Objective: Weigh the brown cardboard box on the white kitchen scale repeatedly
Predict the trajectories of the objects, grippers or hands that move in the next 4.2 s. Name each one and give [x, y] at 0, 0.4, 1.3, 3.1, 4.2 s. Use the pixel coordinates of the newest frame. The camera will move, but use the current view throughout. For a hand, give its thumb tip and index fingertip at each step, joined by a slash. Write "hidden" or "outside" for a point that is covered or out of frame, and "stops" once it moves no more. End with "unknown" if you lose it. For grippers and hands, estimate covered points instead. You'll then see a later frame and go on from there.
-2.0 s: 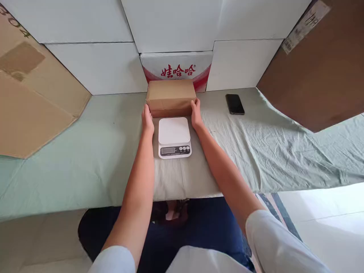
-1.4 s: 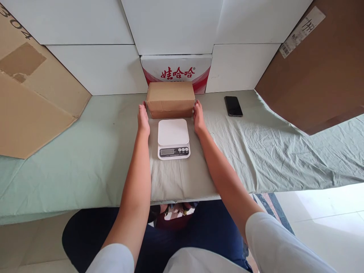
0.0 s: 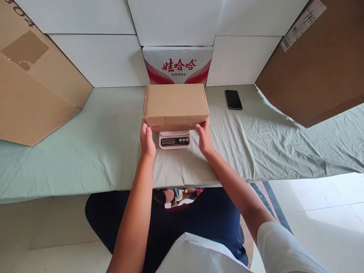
small brown cardboard box: [176, 107] [175, 108] [175, 108] [176, 108] [175, 91]
right hand: [197, 123]/[200, 109] [197, 124]/[200, 111] [197, 123]/[199, 110] [207, 119]/[202, 110] [197, 91]/[193, 84]

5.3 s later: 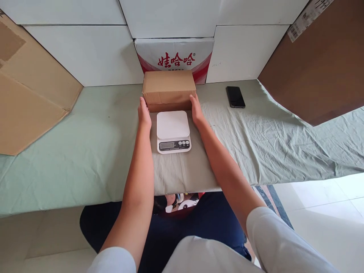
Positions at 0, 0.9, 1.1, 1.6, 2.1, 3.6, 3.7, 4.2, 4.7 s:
small brown cardboard box: [169, 91] [172, 108] [172, 109] [172, 109] [172, 109] [171, 91] [170, 91] [166, 83] [169, 110]
left hand: [138, 97]/[152, 94] [135, 137]/[147, 120] [137, 134]/[145, 120] [123, 135]/[126, 117] [137, 134]/[144, 117] [142, 97]/[149, 93] [143, 97]/[150, 94] [124, 112]/[136, 95] [132, 138]/[143, 121]
right hand: [191, 94]/[189, 87] [199, 129]/[200, 111] [197, 128]/[199, 110] [223, 117]/[226, 102] [203, 123]/[199, 108] [194, 95]/[192, 87] [191, 95]/[188, 89] [195, 106]/[194, 88] [194, 129]/[194, 109]

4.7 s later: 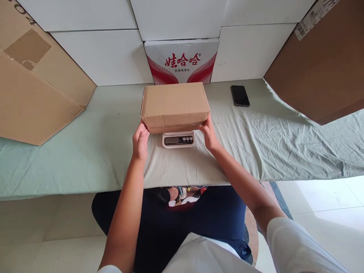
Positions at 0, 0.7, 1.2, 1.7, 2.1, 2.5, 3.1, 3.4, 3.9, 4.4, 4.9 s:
small brown cardboard box: [175, 107] [175, 107] [176, 91] [175, 89] [176, 90] [175, 88] [177, 104] [176, 106] [176, 107] [177, 107] [178, 104]
left hand: [141, 131]/[151, 117] [143, 130]/[151, 115] [141, 113]/[151, 101] [146, 95]/[155, 92] [137, 95]/[146, 91] [148, 93]/[156, 93] [143, 128]/[154, 114] [142, 128]/[152, 114] [134, 128]/[138, 112] [143, 128]/[152, 114] [144, 126]/[153, 113]
right hand: [198, 125]/[198, 107] [199, 124]/[200, 106] [202, 109]/[202, 93] [196, 96]/[194, 86] [204, 88]/[204, 80] [193, 93]/[194, 81] [202, 121]/[205, 101] [200, 123]/[204, 102] [210, 116]/[216, 98] [202, 121]/[202, 103] [202, 121]/[203, 102]

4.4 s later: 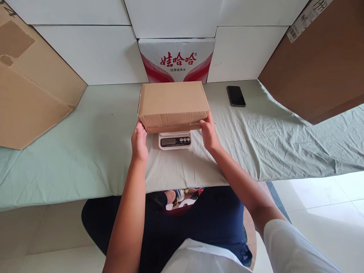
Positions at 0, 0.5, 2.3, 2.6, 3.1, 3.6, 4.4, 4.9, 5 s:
small brown cardboard box: [173, 107] [174, 104] [171, 80] [175, 102] [175, 107] stops
right hand: [199, 121]/[199, 103] [200, 121]/[201, 102] [195, 89]/[192, 79] [200, 122]/[202, 102] [198, 124]/[200, 104] [199, 123]/[200, 104] [199, 122]/[200, 105] [202, 121]/[201, 106] [203, 120]/[203, 104]

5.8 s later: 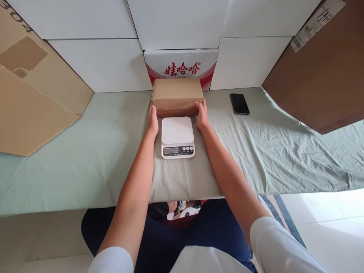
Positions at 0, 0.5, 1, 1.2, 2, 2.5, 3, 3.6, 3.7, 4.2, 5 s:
small brown cardboard box: [177, 97] [177, 97] [174, 92] [174, 96] [177, 116] [176, 116] [176, 116] [174, 91] [175, 96] [174, 97] [170, 92]
left hand: [151, 105]/[156, 99] [135, 102]/[143, 96] [142, 102]/[153, 96] [133, 119]/[148, 106] [138, 140]/[152, 124] [116, 142]/[124, 122] [142, 141]/[151, 125] [146, 96]/[155, 95] [148, 98]/[156, 97] [126, 101]/[137, 94] [148, 98]/[151, 95]
right hand: [196, 102]/[195, 98] [211, 98]/[212, 92] [197, 97]/[193, 91] [199, 113]/[198, 97] [201, 132]/[201, 115] [212, 127]/[216, 109] [202, 132]/[202, 113] [198, 93]/[198, 83] [197, 97]/[196, 87] [205, 96]/[205, 91] [192, 98]/[192, 87]

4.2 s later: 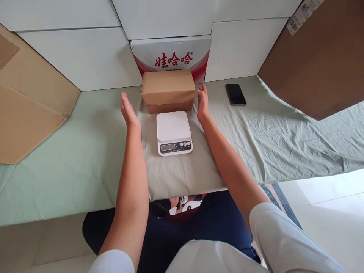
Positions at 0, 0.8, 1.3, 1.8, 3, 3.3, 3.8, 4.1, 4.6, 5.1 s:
small brown cardboard box: [168, 91] [162, 85] [171, 108] [173, 111] [173, 111] [174, 111] [174, 110] [169, 77] [170, 90] [170, 90]
left hand: [116, 98]/[128, 90] [138, 93]/[142, 91] [125, 147]/[145, 120] [124, 143]/[147, 120] [131, 136]/[146, 120] [131, 136]/[144, 119] [129, 135]/[146, 117] [133, 94]/[144, 86] [138, 97]/[150, 93] [132, 96]/[146, 92]
right hand: [200, 88]/[200, 83] [186, 91]/[186, 79] [198, 127]/[198, 106] [199, 126]/[198, 109] [201, 126]/[200, 106] [201, 125]/[200, 106] [201, 124]/[201, 105] [195, 87]/[196, 73] [189, 93]/[188, 88] unknown

